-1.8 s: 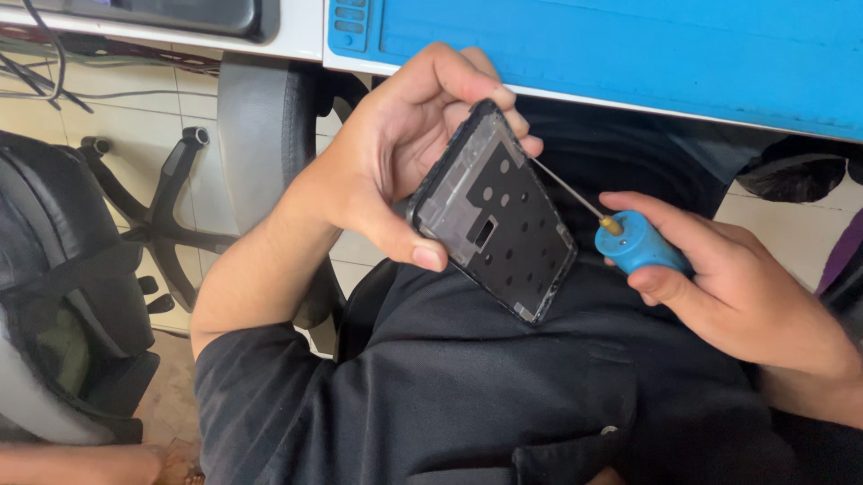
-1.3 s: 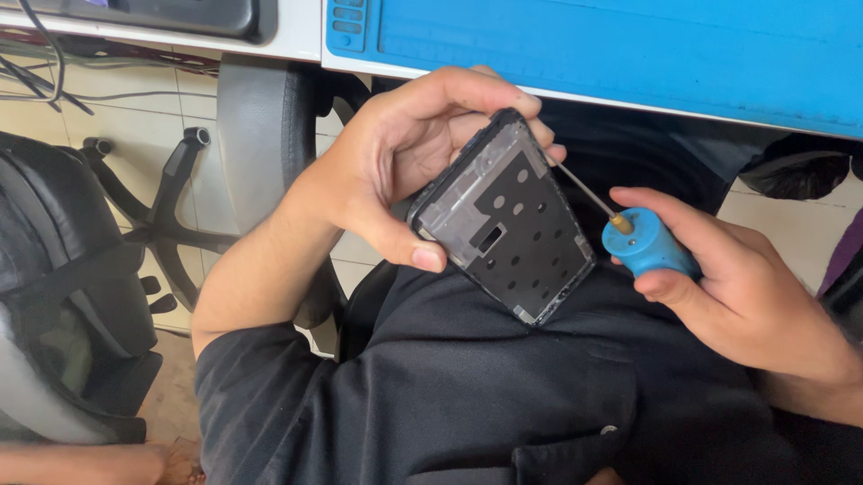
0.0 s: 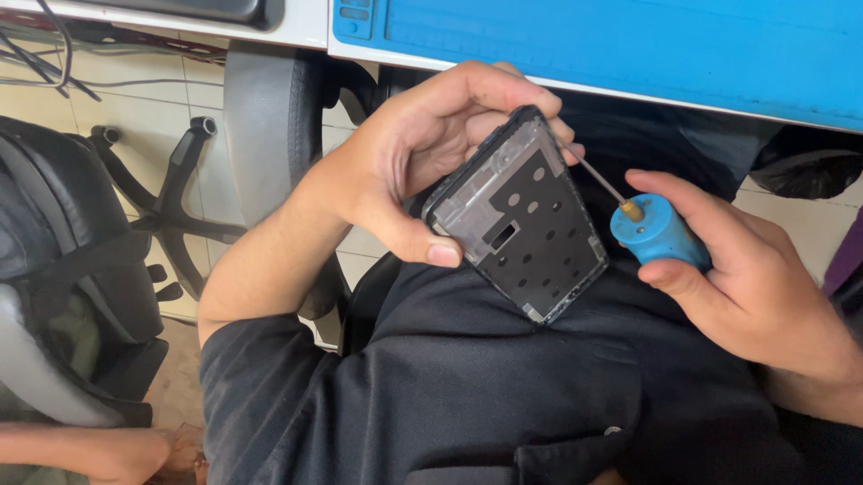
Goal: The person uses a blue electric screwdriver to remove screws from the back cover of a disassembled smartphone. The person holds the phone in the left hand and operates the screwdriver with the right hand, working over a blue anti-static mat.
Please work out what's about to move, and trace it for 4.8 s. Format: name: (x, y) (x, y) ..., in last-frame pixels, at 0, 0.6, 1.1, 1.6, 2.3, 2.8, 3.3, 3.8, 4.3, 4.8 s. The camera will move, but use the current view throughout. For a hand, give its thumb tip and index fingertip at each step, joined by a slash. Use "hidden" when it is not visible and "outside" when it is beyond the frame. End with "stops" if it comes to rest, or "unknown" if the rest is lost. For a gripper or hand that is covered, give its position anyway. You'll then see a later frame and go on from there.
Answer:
black disassembled smartphone frame: (519, 216) (522, 216) (527, 187) (496, 184) (472, 188) (498, 212) (489, 216) stops
blue electric screwdriver: (659, 236) (658, 235) (792, 294) (833, 337) (821, 299) (666, 258) (662, 259) (661, 245) (655, 234) (647, 237)
left hand: (448, 252)/(527, 113) (456, 236)/(536, 112) (438, 197)/(521, 61) (415, 178)/(463, 56) (395, 204)/(439, 70) (397, 257)/(483, 90) (419, 271)/(465, 116) (427, 237)/(468, 111) (415, 226)/(471, 100) (423, 249)/(478, 103)
right hand: (636, 272)/(639, 178) (640, 272)/(642, 181) outside/(770, 179) outside/(729, 222) outside/(720, 191) (647, 271)/(596, 210) (657, 267)/(602, 206) (653, 264)/(613, 186) (648, 249)/(615, 177) (644, 256)/(609, 176)

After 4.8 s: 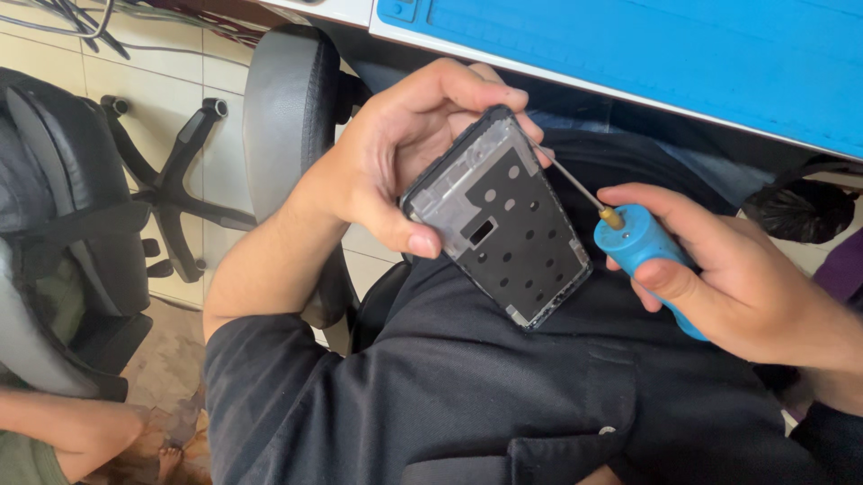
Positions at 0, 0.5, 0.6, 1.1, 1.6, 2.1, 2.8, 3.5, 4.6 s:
black disassembled smartphone frame: (499, 217) (500, 221) (502, 220) (502, 223) (502, 219) (488, 212) (479, 194) (489, 200) (508, 196)
blue electric screwdriver: (643, 255) (643, 244) (646, 244) (650, 230) (649, 235) (645, 239) (672, 240) (641, 233) (679, 276)
left hand: (431, 247)/(499, 110) (434, 246)/(500, 114) (433, 247)/(501, 114) (436, 247)/(505, 117) (432, 247)/(501, 117) (430, 258)/(479, 114) (448, 274)/(461, 106) (456, 266)/(469, 112) (500, 255)/(488, 105)
right hand: (639, 273)/(610, 194) (633, 273)/(613, 187) (635, 274)/(615, 189) (635, 263)/(622, 180) (637, 267)/(619, 185) (637, 272)/(615, 188) (655, 275)/(635, 191) (630, 263)/(615, 180) (677, 240)/(604, 215)

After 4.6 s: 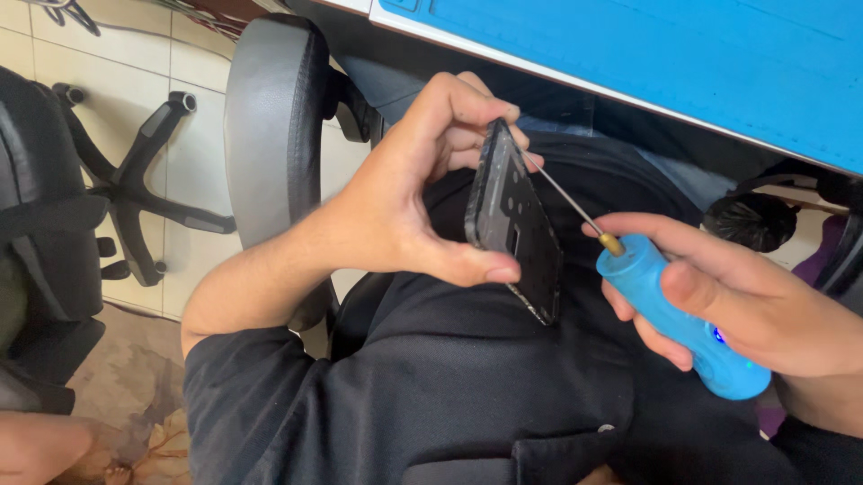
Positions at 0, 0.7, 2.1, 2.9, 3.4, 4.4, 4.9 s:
black disassembled smartphone frame: (514, 220) (520, 224) (523, 236) (526, 243) (523, 239) (527, 241) (525, 248)
blue electric screwdriver: (666, 299) (665, 296) (655, 293) (657, 299) (660, 292) (652, 265) (648, 260)
left hand: (503, 278)/(498, 129) (505, 274)/(506, 128) (490, 300)/(513, 149) (466, 304)/(507, 158) (456, 294)/(498, 155) (458, 286)/(505, 157) (459, 284)/(506, 163)
right hand: (668, 266)/(593, 235) (667, 261)/(590, 234) (663, 290)/(608, 245) (651, 309)/(613, 249) (655, 309)/(621, 243) (647, 299)/(629, 221) (637, 294)/(626, 213)

